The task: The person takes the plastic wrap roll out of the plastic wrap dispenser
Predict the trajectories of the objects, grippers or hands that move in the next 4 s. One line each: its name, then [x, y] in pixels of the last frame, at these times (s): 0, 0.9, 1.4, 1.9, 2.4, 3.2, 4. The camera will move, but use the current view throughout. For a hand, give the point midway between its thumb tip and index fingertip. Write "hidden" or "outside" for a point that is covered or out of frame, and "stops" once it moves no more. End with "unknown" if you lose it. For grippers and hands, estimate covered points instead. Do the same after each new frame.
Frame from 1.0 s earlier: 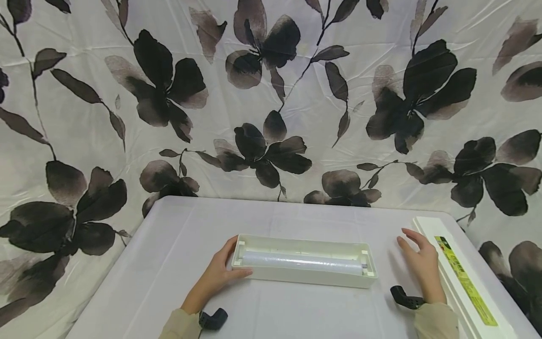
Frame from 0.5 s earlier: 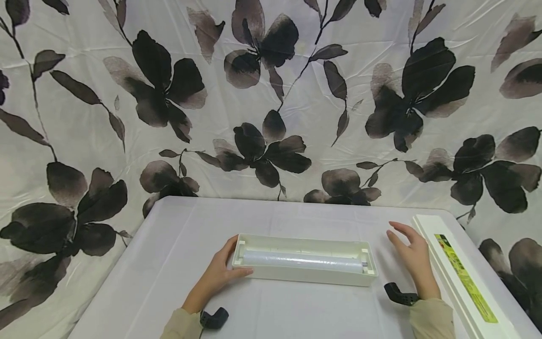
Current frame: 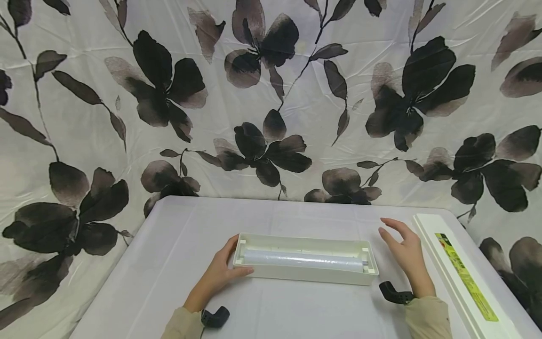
right hand: [371, 223] [351, 223] [336, 226] [322, 232] [307, 246] [303, 258] [306, 259]

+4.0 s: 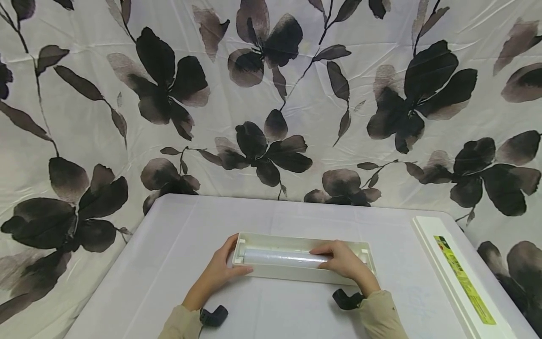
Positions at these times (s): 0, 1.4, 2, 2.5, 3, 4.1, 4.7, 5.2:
clear plastic wrap roll: [303, 259] [304, 257] [305, 256] [305, 255] [305, 252] [310, 244] [319, 239] [330, 235]
right hand: [305, 259] [306, 255] [306, 254] [306, 254] [307, 251] [312, 243] [322, 240] [334, 238]

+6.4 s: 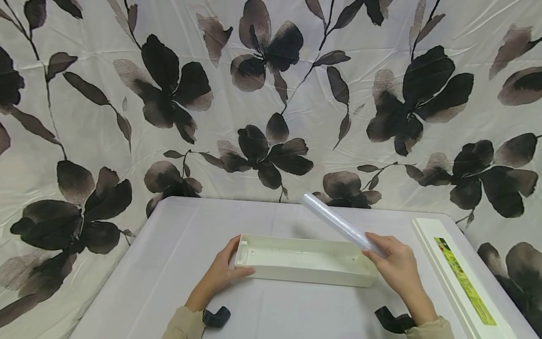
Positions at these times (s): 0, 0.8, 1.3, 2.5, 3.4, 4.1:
clear plastic wrap roll: [356, 235] [372, 235] [382, 238] [403, 252] [407, 275] [408, 276]
right hand: [357, 243] [368, 243] [377, 244] [395, 254] [401, 274] [404, 280]

